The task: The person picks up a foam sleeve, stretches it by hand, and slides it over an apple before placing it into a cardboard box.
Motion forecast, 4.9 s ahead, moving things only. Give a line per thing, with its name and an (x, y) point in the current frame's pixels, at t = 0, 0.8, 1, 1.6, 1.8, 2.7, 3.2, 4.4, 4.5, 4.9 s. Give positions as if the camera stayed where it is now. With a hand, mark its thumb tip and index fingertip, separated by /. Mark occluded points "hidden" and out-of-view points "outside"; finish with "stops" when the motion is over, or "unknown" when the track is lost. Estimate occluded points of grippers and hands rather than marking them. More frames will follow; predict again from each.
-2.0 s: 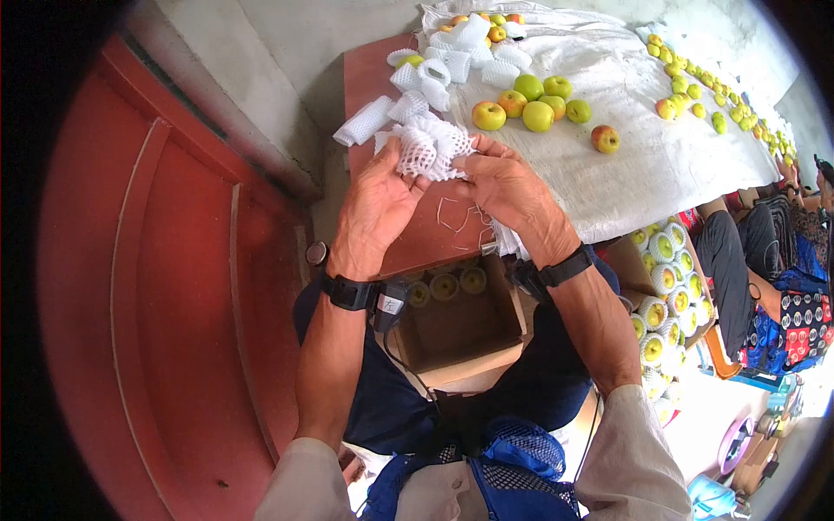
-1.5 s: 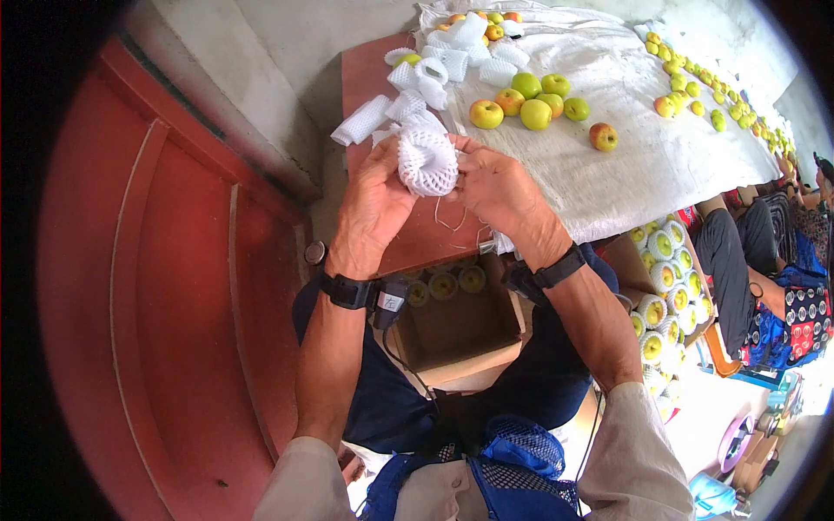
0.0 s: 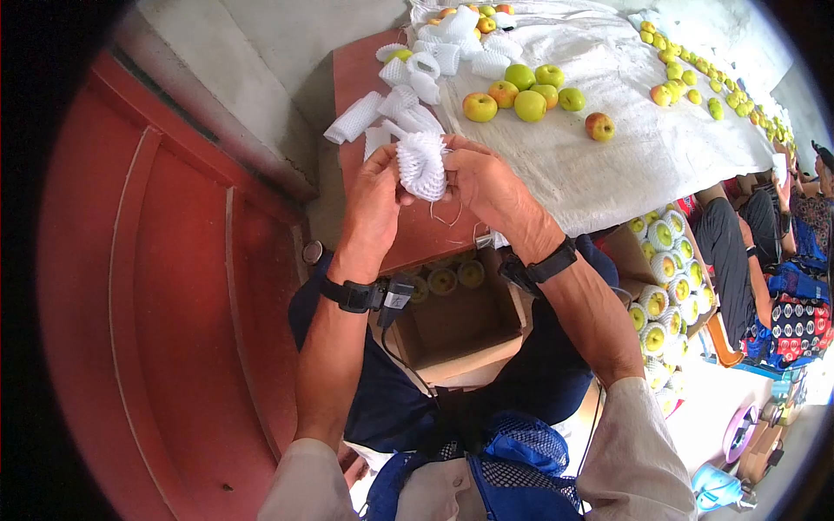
white foam net sleeve: (422, 165) (412, 151) (424, 150) (447, 161) (451, 167) (468, 191) (467, 180) (399, 134) stops
red-yellow apple: (599, 126) (599, 126) (599, 126) (599, 126) (599, 126) (599, 126) (599, 126) (565, 104) stops
left hand: (406, 148)/(414, 147) (390, 141)/(392, 141) (381, 135)/(393, 139) (405, 144)/(424, 140) (411, 150)/(430, 145) (433, 157)/(464, 146) (436, 160)/(458, 151) (366, 125)/(380, 116) stops
right hand: (445, 155)/(424, 143) (423, 166)/(436, 152) (442, 150)/(442, 147) (465, 146)/(448, 139) (479, 146)/(452, 144) (480, 159)/(464, 159) (530, 138)/(522, 133) (600, 100)/(549, 89) (598, 98)/(544, 88) (581, 103)/(534, 92)

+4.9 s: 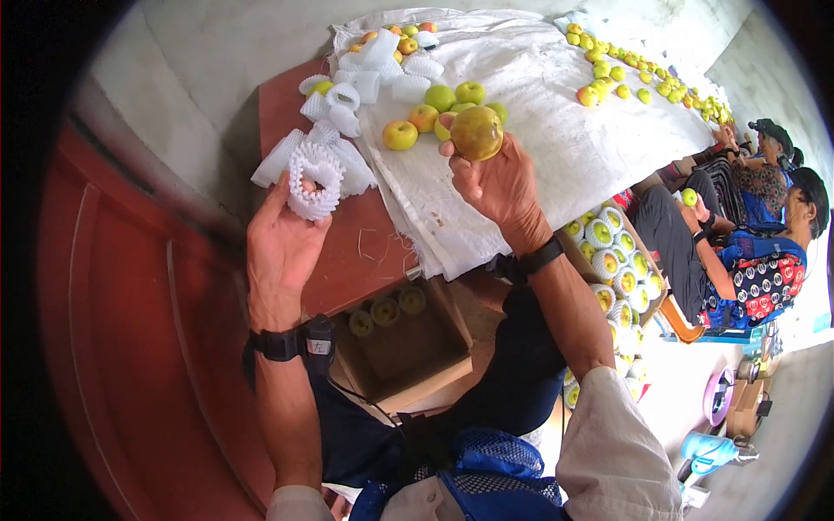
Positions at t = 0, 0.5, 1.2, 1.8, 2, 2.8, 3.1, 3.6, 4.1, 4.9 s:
white foam net sleeve: (314, 180) (312, 181) (304, 179) (293, 180) (292, 180) (290, 182) (296, 184) (331, 185) (365, 185) (371, 214)
red-yellow apple: (477, 133) (468, 145) (423, 161) (368, 247) (369, 249) (366, 245) (371, 247) stops
left hand: (281, 177)/(296, 160) (274, 180)/(292, 161) (272, 179)/(288, 158) (259, 178)/(275, 161) (257, 180)/(273, 160) (255, 183)/(270, 162) (262, 182)/(280, 163) (301, 182)/(320, 159) (337, 192)/(347, 180) (333, 197)/(346, 188)
right hand: (498, 122)/(448, 119) (488, 128)/(436, 131) (445, 151)/(415, 145) (375, 269)/(366, 226) (380, 270)/(363, 229) (367, 259)/(370, 223) (376, 257)/(375, 223) (390, 172)/(385, 166) (376, 186)/(379, 177) (382, 189)/(370, 187)

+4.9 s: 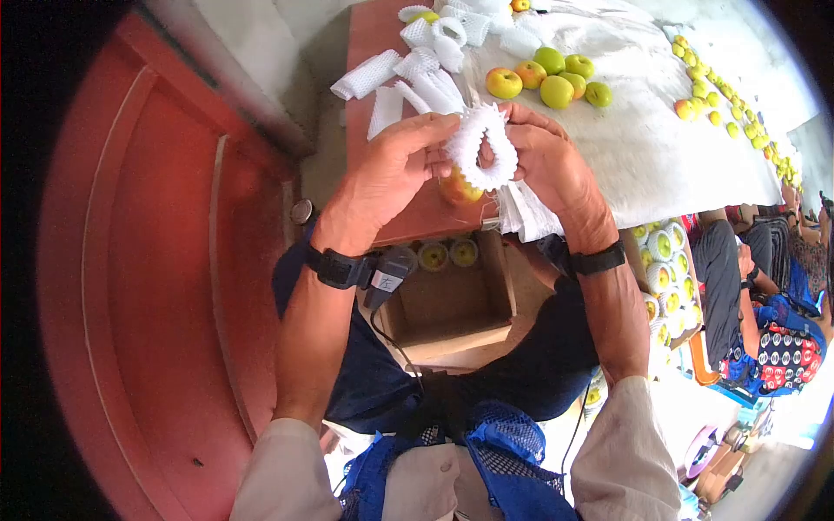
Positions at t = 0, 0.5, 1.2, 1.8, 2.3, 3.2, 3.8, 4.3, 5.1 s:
white foam net sleeve: (482, 147) (479, 153) (477, 179) (459, 184) (461, 177) (463, 178) (467, 166) (470, 151) (482, 158)
red-yellow apple: (460, 186) (460, 186) (460, 186) (460, 186) (460, 186) (465, 169) (465, 154) (472, 139) (488, 151)
left hand: (447, 117)/(461, 113) (449, 115)/(479, 110) (461, 160)/(460, 165) (435, 157)/(433, 165) (431, 150)/(436, 157) (430, 153)/(434, 159) (428, 145)/(442, 149) (433, 137)/(448, 133) (474, 155)/(461, 138)
right hand: (501, 126)/(486, 120) (501, 130)/(484, 129) (490, 163)/(484, 166) (469, 158)/(471, 157) (476, 138)/(473, 150) (480, 138)/(478, 151) (483, 119)/(475, 126) (504, 99)/(485, 108) (499, 98)/(484, 109)

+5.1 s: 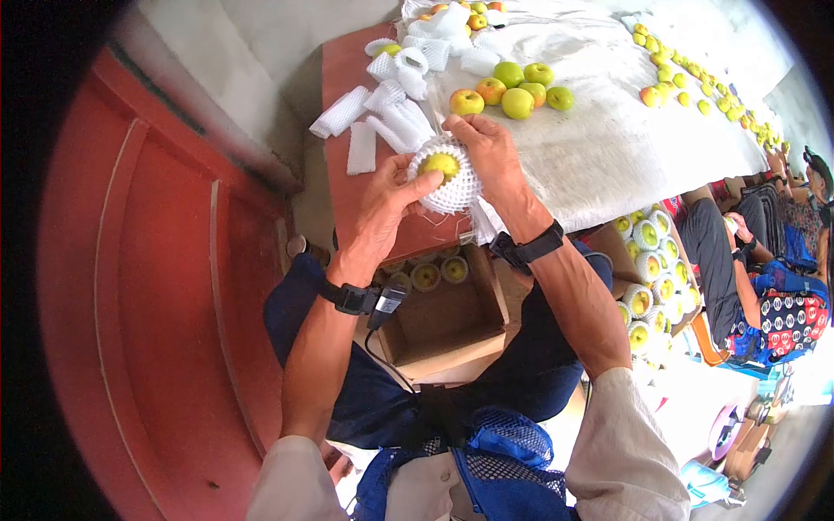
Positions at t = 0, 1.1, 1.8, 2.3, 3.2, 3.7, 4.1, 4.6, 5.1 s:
white foam net sleeve: (446, 177) (429, 169) (403, 152) (400, 156) (392, 151) (398, 145) (406, 147) (434, 170) (419, 319)
red-yellow apple: (442, 169) (420, 158) (387, 146) (377, 146) (368, 148) (445, 149) (488, 169) (457, 206) (407, 315)
left hand: (435, 175)/(425, 162) (402, 156)/(416, 148) (373, 145)/(388, 139) (365, 145)/(385, 135) (387, 147)/(365, 137) (417, 160)/(373, 127) (425, 161)/(386, 127) (415, 147)/(401, 135) (316, 141)/(334, 137)
right hand: (453, 120)/(443, 131) (445, 113)/(431, 126) (426, 145)/(424, 153) (431, 149)/(431, 155) (412, 168)/(425, 117) (421, 181)/(417, 125) (427, 184)/(428, 140) (440, 199)/(444, 145) (427, 329)/(413, 295)

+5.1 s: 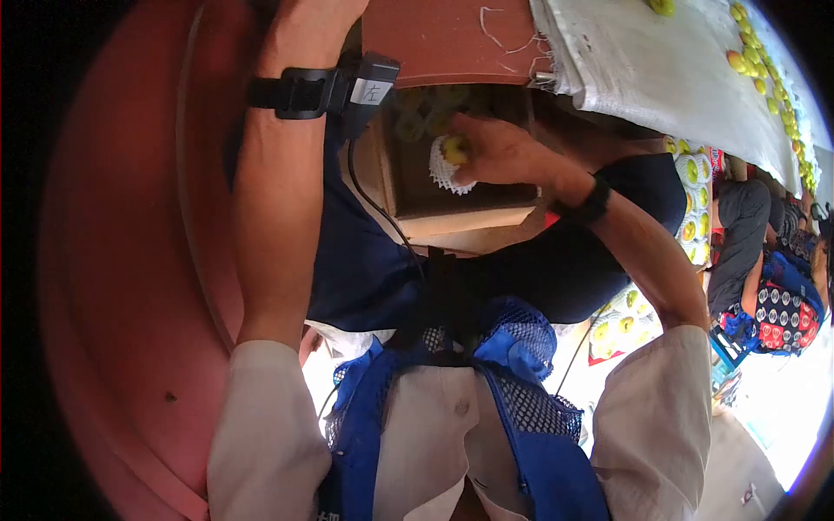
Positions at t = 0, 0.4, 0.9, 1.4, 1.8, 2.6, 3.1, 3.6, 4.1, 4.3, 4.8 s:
right hand: (461, 180)/(447, 134) (406, 116)/(402, 86) (430, 115)/(429, 94) unknown

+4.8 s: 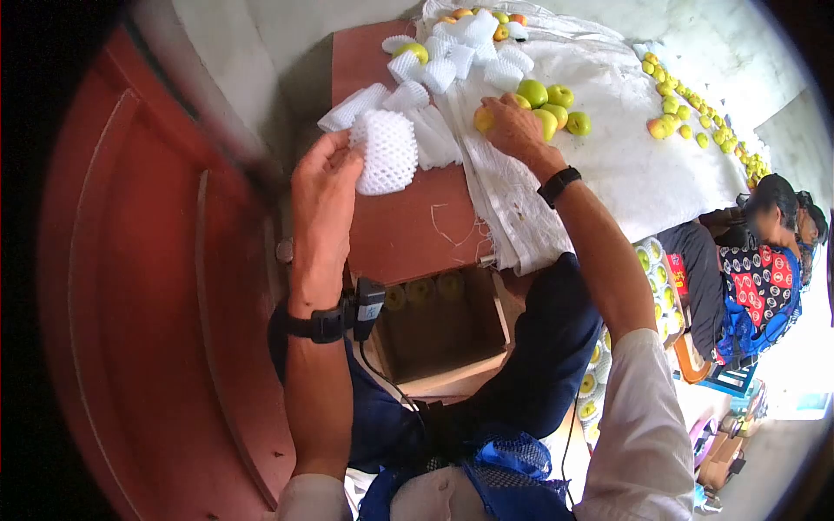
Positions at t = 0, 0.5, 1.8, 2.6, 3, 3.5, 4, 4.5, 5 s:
white foam net sleeve: (383, 151) (366, 142) (373, 146) (406, 145) (423, 158) (429, 162) (469, 171) (473, 172) (441, 137)
yellow apple with red blush: (486, 120) (461, 201) (418, 226) stops
left hand: (363, 144)/(364, 132) (339, 139)/(343, 125) (350, 139)/(354, 125) (384, 140)/(382, 130) (399, 154)/(386, 132) (412, 155)/(409, 136) (409, 146)/(431, 140) (439, 161)/(448, 164) (424, 139)/(427, 141)
right hand: (490, 127)/(484, 105) (458, 222)/(453, 183) (482, 159)/(488, 144) (435, 150)/(427, 151) (450, 158)/(436, 160) (464, 154)/(435, 140) (498, 150)/(457, 140) (490, 146)/(461, 131) (444, 173)/(463, 150)

